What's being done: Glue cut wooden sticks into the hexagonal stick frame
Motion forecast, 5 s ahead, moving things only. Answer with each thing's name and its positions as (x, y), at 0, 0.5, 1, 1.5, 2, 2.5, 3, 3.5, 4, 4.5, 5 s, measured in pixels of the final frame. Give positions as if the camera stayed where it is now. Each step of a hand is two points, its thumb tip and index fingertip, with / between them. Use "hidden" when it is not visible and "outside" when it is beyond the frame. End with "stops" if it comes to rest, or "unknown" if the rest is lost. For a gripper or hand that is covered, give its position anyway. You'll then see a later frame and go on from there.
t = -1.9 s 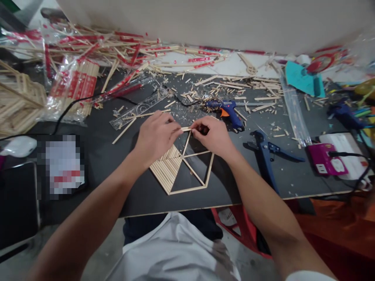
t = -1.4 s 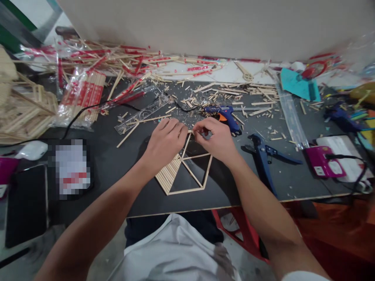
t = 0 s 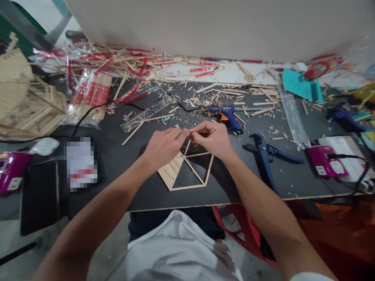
blue cutting pliers: (265, 156) (265, 156) (265, 156) (265, 160) (218, 156) (203, 148) (201, 148) (201, 147) (203, 146) (200, 145) (207, 147)
left hand: (175, 138)/(184, 133) (176, 136)/(184, 133) (176, 132)/(179, 133) (176, 132)/(179, 132) (181, 131)/(181, 131) (189, 139)/(184, 139) (188, 139)/(184, 139) (188, 139)/(185, 140) (190, 139)/(186, 139) (185, 138)/(185, 137) (182, 134)/(182, 134)
right hand: (190, 136)/(190, 135) (202, 145)/(199, 129) (246, 205)/(245, 179) (266, 172)/(271, 155) (226, 167)/(222, 174) (209, 162)/(200, 158) (208, 161)/(200, 156) (203, 158)/(200, 164) (203, 157)/(203, 165) (200, 152)/(205, 166) (209, 156)/(213, 168)

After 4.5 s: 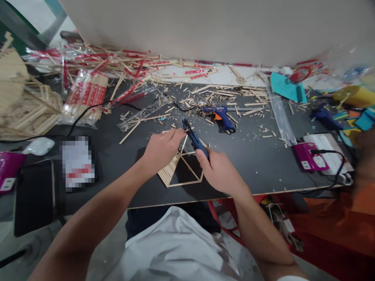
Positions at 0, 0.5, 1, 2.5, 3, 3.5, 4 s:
blue cutting pliers: (196, 142) (202, 144) (245, 152) (239, 148) stops
short wooden stick: (185, 133) (184, 129) (180, 128) (175, 132) (175, 132) (176, 132) (178, 131)
left hand: (181, 136)/(182, 136) (179, 132)/(179, 133) (176, 130)/(176, 129) (166, 130)/(167, 133) (166, 129)/(169, 132) (172, 133)/(170, 133) (172, 133)/(169, 133)
right hand: (196, 149)/(200, 163) (204, 153)/(209, 165) (240, 158)/(256, 148) (186, 131)/(184, 133) (184, 131)/(183, 134) (185, 130)/(185, 131) (190, 129)/(189, 130)

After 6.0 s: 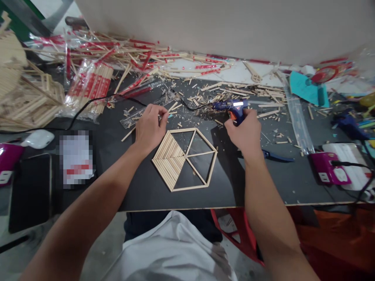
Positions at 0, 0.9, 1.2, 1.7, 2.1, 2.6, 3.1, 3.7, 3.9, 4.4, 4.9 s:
blue hot glue gun: (234, 108) (198, 117) (197, 117) (199, 117) (215, 113) (224, 115) (224, 115) (228, 115) (234, 110) (234, 117) (234, 117)
short wooden stick: (172, 108) (171, 107) (171, 106) (171, 107) (172, 107) (171, 107) (171, 108) (171, 108) (172, 108) (186, 129) (180, 132)
left hand: (165, 114)/(166, 115) (164, 113)/(165, 114) (165, 114)/(165, 115) (166, 113)/(166, 115) (165, 115)/(166, 115) (165, 115)/(166, 115) (165, 115)/(165, 115) (165, 115)/(165, 115) (165, 115)/(166, 116) (179, 131)/(178, 131) (168, 124)/(167, 126)
right hand: (228, 121)/(237, 114) (200, 127)/(201, 121) (199, 126)/(201, 121) (200, 126)/(200, 120) (210, 124)/(214, 116) (225, 125)/(224, 117) (226, 124)/(224, 114) (227, 123)/(228, 115) (226, 122)/(233, 118) (195, 127)/(192, 126) (191, 129)/(188, 133)

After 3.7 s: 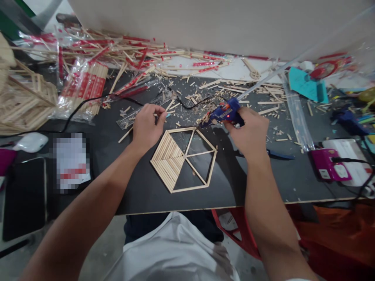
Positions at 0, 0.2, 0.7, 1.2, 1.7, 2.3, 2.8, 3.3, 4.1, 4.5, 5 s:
blue hot glue gun: (227, 113) (233, 107) (233, 115) stops
short wooden stick: (168, 107) (169, 107) (184, 129) (178, 131) (179, 131) (178, 131) (178, 131) (182, 130) stops
left hand: (162, 114)/(163, 115) (163, 114)/(163, 115) (177, 131)/(176, 131) (165, 123)/(165, 125) (170, 143)/(168, 133) (171, 144)/(169, 134) (171, 143)/(169, 133) (174, 130)/(172, 130) (169, 126)/(168, 129) (168, 126)/(168, 128) (173, 132)/(170, 130)
right hand: (226, 121)/(227, 113) (225, 120)/(232, 115) (193, 126)/(190, 125) (190, 128)/(186, 133) (190, 129)/(187, 132) (187, 130)/(186, 133) (186, 129)/(185, 132) (193, 127)/(191, 127) (191, 128)/(190, 128) (198, 125)/(196, 126) (196, 126)/(195, 128)

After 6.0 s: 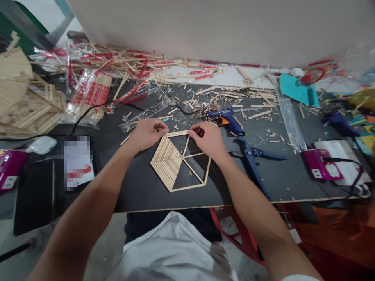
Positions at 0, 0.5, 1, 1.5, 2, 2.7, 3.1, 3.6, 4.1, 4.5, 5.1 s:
long wooden stick: (128, 138) (128, 138) (128, 138) (128, 138) hidden hidden hidden (136, 132) (171, 134) (175, 135) (172, 136)
left hand: (168, 131)/(167, 132) (168, 130)/(167, 132) (171, 134)/(169, 135) (170, 134)/(169, 135) (158, 126)/(158, 128) (143, 119)/(146, 118) (145, 119)/(147, 119) (134, 136)/(131, 138) (168, 134)/(169, 135) (164, 127)/(163, 129) (165, 134)/(165, 135)
right hand: (188, 131)/(190, 133) (186, 134)/(188, 129) (179, 134)/(180, 134) (179, 134)/(181, 134) (193, 135)/(193, 133) (194, 135)/(193, 135) (194, 135)/(193, 136) (194, 135)/(193, 136) (185, 136)/(182, 132) (189, 133)/(189, 135) (193, 135)/(193, 137)

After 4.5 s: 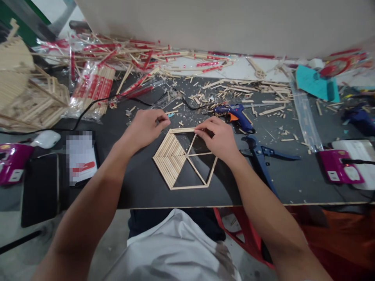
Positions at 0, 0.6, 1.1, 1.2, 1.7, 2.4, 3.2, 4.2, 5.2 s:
left hand: (168, 123)/(168, 124) (169, 130)/(169, 131) (173, 130)/(171, 131) stops

